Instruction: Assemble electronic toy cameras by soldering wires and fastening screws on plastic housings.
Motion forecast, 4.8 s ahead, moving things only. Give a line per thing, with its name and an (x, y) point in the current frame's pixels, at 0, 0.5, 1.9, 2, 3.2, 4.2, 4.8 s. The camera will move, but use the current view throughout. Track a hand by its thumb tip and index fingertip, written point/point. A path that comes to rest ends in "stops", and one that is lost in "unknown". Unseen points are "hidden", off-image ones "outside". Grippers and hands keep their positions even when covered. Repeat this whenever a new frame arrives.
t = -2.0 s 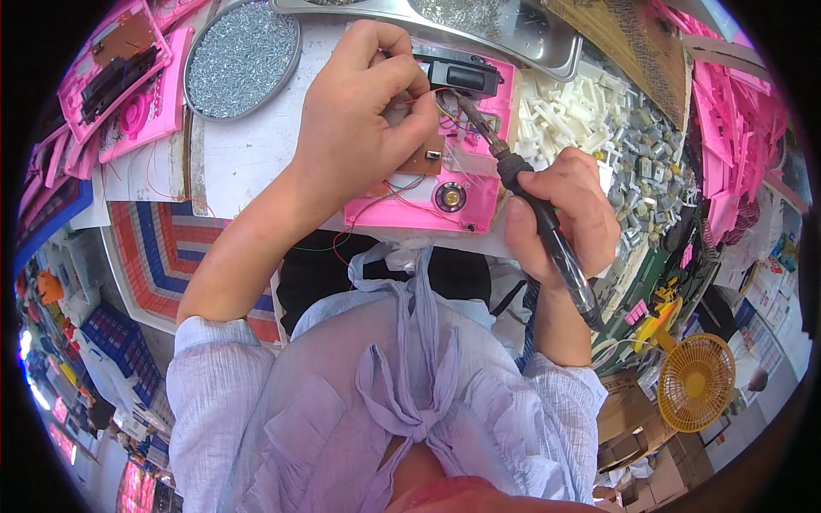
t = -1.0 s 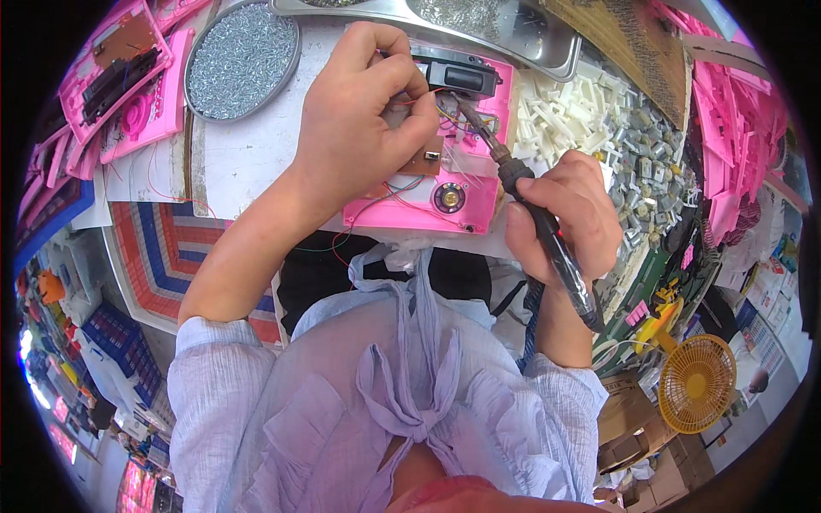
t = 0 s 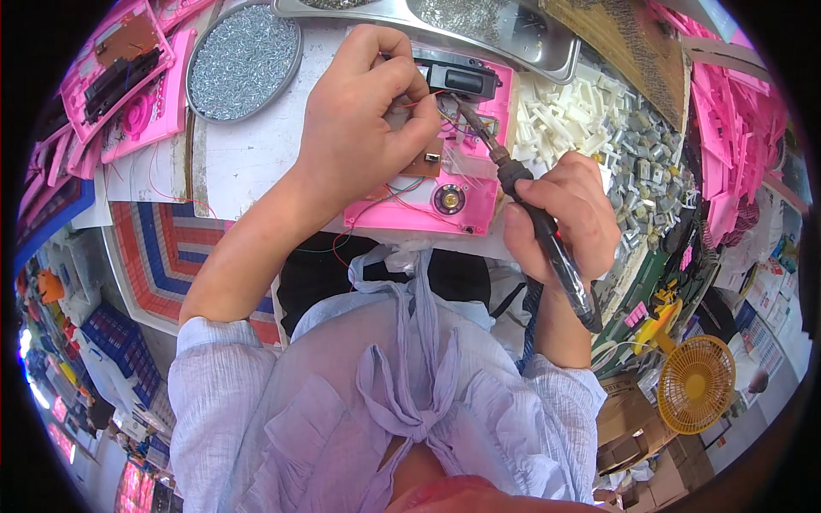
black soldering iron: (532, 205) (536, 205) (531, 195) (531, 195) (574, 227) (575, 248) (546, 242)
thin red wire: (430, 95) (430, 95) (427, 97) (427, 97) (402, 85) stops
left hand: (425, 103)/(414, 98) (427, 104)/(414, 97) (429, 104)/(415, 93) (429, 104)/(415, 93) (414, 103)/(408, 79) (432, 179)/(440, 167) (435, 176)/(444, 167)
right hand: (506, 196)/(524, 182) (508, 195)/(529, 184) (503, 177)/(519, 165) (502, 177)/(519, 165) (557, 225)/(582, 209) (563, 255)/(576, 231) (529, 238)/(535, 221)

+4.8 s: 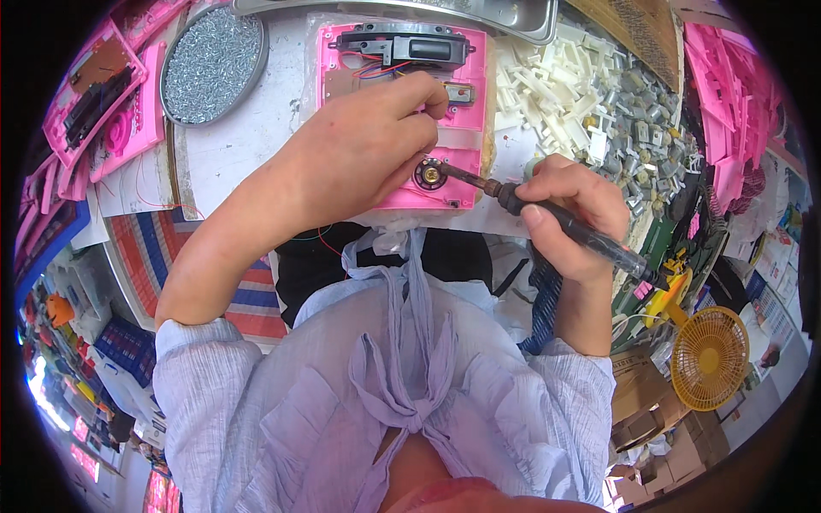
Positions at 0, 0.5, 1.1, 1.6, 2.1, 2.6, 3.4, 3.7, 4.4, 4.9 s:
black soldering iron: (539, 212) (553, 192) (569, 210) (551, 211) (546, 211) (708, 294) hidden hidden hidden hidden
left hand: (415, 152)/(423, 141) (413, 153)/(423, 142) (412, 156)/(418, 145) (417, 159)/(418, 149) (414, 159)/(419, 150) (404, 158)/(404, 147) (388, 171)/(426, 147) (394, 167)/(425, 143) (391, 163)/(419, 143) (391, 165)/(416, 146)
right hand: (520, 209)/(525, 190) (541, 178)/(540, 167) (558, 200)/(563, 179) (533, 199)/(535, 181) (523, 207)/(529, 186) (717, 300)/(715, 302) (625, 196)/(630, 177) (431, 188)/(451, 176) (429, 179)/(450, 183) (434, 179)/(453, 178)

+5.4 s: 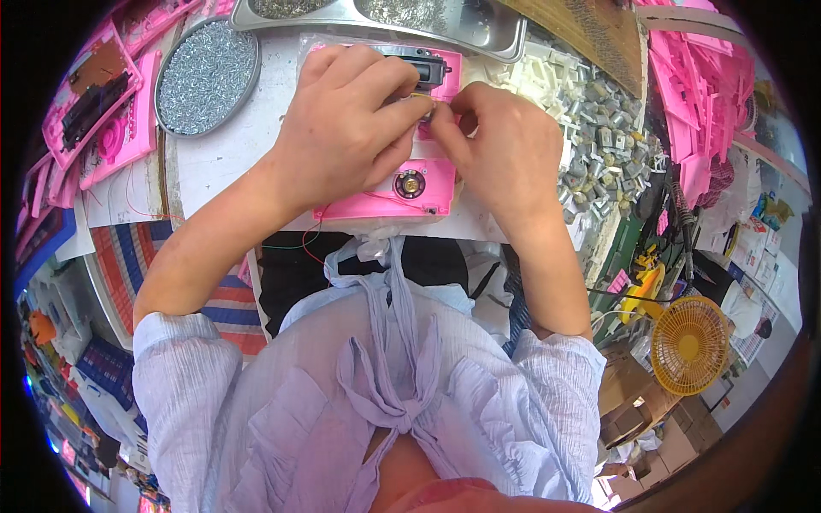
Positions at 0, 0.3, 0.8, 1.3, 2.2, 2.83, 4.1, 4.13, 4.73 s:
pink plastic back cover: hidden hidden hidden (685, 112) (492, 58) (400, 120) (374, 130) stops
left hand: (400, 126)/(426, 103) (402, 124)/(417, 104) (401, 121)/(424, 100) (391, 111)/(430, 94) (416, 93)/(439, 90) (361, 147)/(319, 59) (320, 155)/(294, 96) (319, 156)/(294, 97) (310, 174)/(294, 128)
right hand: (436, 114)/(464, 118) (450, 113)/(462, 115) (440, 144)/(448, 130) (671, 93)/(680, 85) (517, 154)/(528, 81) (448, 179)/(484, 127) (435, 182)/(425, 118) (434, 182)/(424, 118) (418, 174)/(410, 120)

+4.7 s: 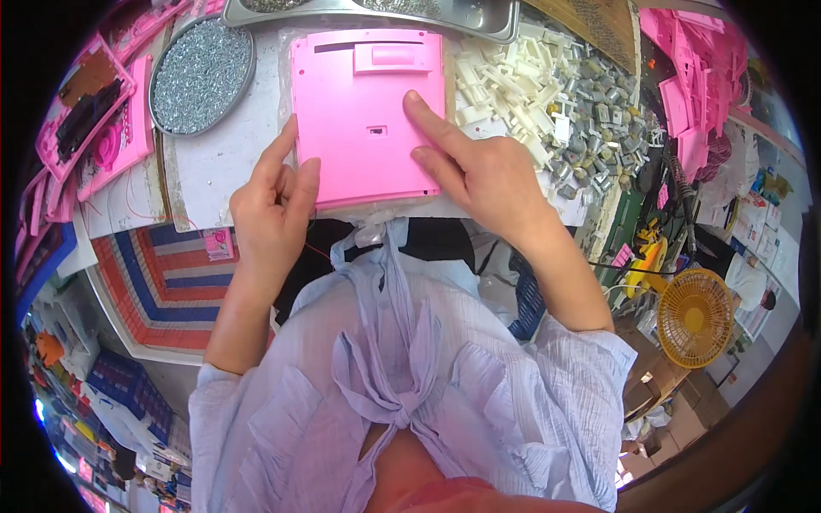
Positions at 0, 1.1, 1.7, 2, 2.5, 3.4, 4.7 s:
pink plastic back cover: (369, 118) (384, 112) (378, 97) (382, 130) stops
left hand: (313, 163)/(294, 119) (264, 150)/(249, 131) (272, 162)/(259, 145) (212, 92)/(207, 88) (239, 103)/(233, 108) (241, 57)/(219, 73) (213, 66)/(206, 70)
right hand: (421, 158)/(411, 105) (410, 156)/(397, 127) (351, 196)/(321, 163) (296, 100)/(280, 85) (216, 56)/(225, 47) (429, 35)/(432, 32) (208, 28)/(217, 21)

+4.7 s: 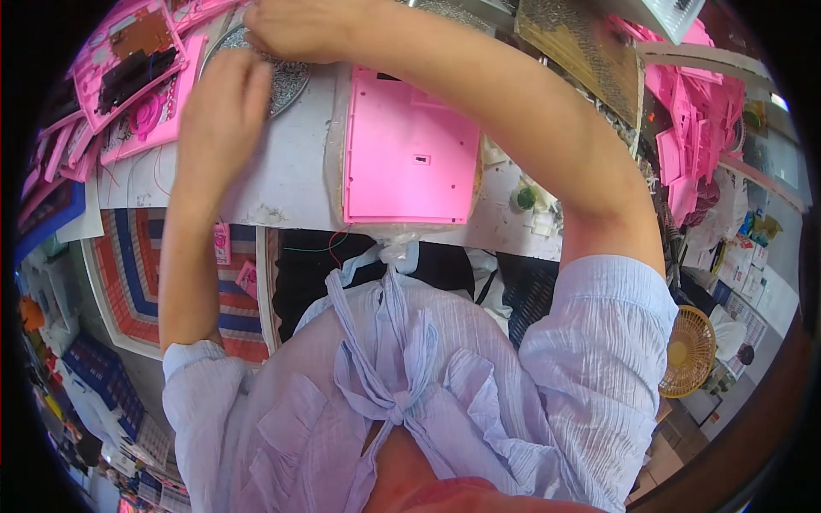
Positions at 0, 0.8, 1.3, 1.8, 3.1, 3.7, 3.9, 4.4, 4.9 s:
grey electric screwdriver: hidden hidden hidden hidden (651, 315) (681, 364) (682, 378) (687, 439) (700, 438)
left hand: (269, 68)/(259, 71) (439, 147)/(436, 136) (258, 76)/(247, 70) (277, 83)/(267, 84) (441, 245)/(444, 225) (430, 213)/(444, 251) (433, 212)/(442, 252) (438, 226)/(425, 264) (399, 244)/(397, 238)
right hand: (266, 28)/(273, 25) (451, 192)/(468, 185) (474, 180)/(481, 158) unknown

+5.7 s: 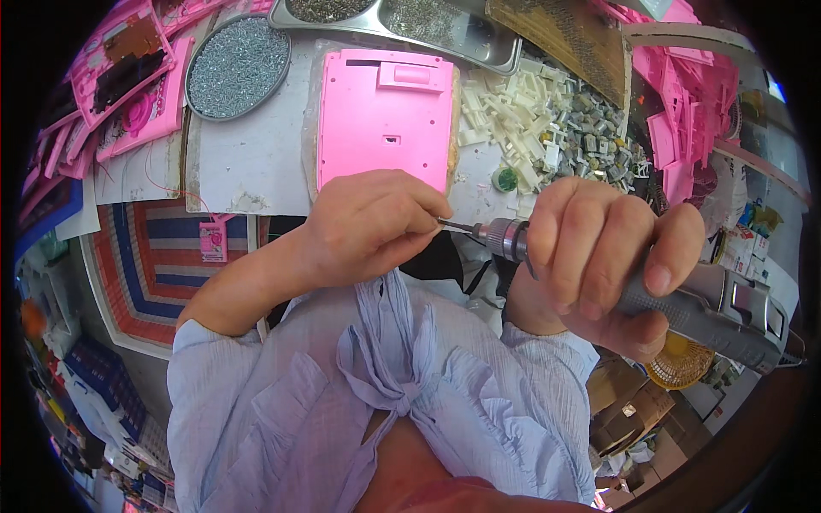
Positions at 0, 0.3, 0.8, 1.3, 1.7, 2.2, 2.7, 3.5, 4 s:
grey electric screwdriver: (648, 285) (644, 289) (600, 261) (602, 258) (600, 209) (643, 94) outside (396, 24) outside
left hand: (428, 230)/(425, 225) (427, 227)/(431, 226) (390, 164)/(390, 154) (394, 170)/(399, 151) (395, 174)/(402, 155) (393, 177)/(405, 157) (394, 173)/(403, 155) (351, 148)/(346, 130) (251, 66)/(242, 73)
right hand: (649, 358)/(664, 284) (614, 364)/(634, 280) (516, 257)/(536, 208) (505, 254)/(530, 220) (465, 200)/(490, 178) (523, 64)/(541, 72) outside (394, 56)/(365, 8) outside

